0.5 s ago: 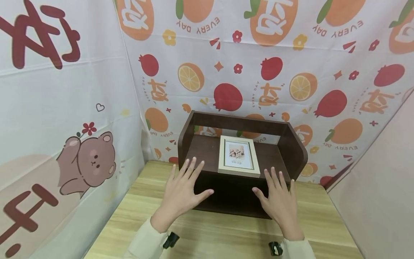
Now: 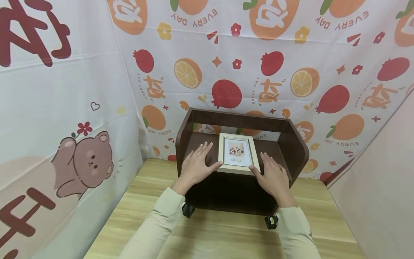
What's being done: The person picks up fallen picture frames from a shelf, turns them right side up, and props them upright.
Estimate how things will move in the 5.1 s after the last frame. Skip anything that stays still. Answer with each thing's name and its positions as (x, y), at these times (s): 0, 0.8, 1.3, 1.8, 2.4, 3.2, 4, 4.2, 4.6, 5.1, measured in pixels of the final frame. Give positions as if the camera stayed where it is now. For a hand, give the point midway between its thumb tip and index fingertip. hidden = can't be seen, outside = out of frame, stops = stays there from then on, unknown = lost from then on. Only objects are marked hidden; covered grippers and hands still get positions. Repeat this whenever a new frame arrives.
cream picture frame with flower print: (238, 153) (236, 149) (238, 151) (239, 150) (239, 139) (241, 140) (243, 141) stops

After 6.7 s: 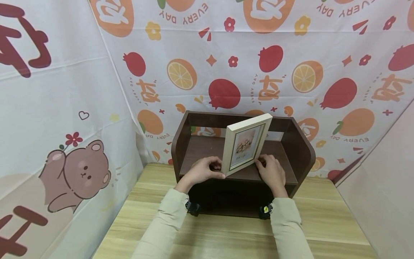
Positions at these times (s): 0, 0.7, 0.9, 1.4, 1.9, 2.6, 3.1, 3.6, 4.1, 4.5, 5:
cream picture frame with flower print: (245, 145) (246, 145) (246, 145) (245, 144) (245, 144) (245, 144) (248, 144) (255, 146) (259, 145) (264, 143) (267, 143)
left hand: (214, 172) (214, 172) (214, 171) (214, 170) (214, 170) (214, 172) (218, 174) (229, 176) (236, 175) (243, 175) (250, 175)
right hand: (246, 160) (248, 156) (251, 151) (245, 134) (230, 130) (223, 132) (229, 132) (242, 133) (250, 133) (258, 134) (262, 132)

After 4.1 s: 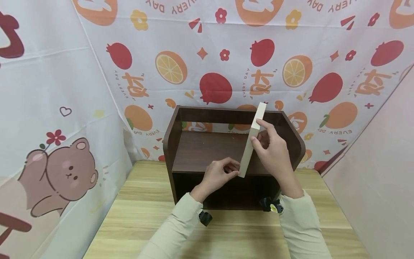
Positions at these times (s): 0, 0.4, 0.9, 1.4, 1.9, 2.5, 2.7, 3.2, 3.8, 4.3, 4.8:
left hand: (229, 170) (236, 170) (243, 169) (242, 168) (231, 164) (220, 160) (219, 160) (221, 159) (220, 156) (217, 152) (216, 148)
right hand: (243, 129) (250, 129) (255, 128) (254, 127) (248, 128) (236, 129) (235, 130) (237, 131) (237, 130) (233, 129) (229, 127)

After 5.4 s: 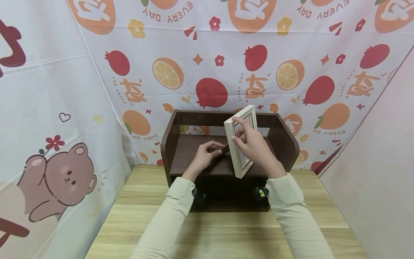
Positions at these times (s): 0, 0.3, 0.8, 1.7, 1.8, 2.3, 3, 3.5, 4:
cream picture frame with flower print: (242, 140) (242, 140) (242, 141) (243, 141) (242, 141) (242, 142) (239, 145) (233, 141) (232, 141)
left hand: (211, 150) (211, 151) (215, 157) (225, 161) (224, 161) (218, 160) (209, 158) (202, 151) (201, 150)
right hand: (221, 128) (221, 128) (221, 129) (221, 129) (221, 129) (222, 122) (238, 116) stops

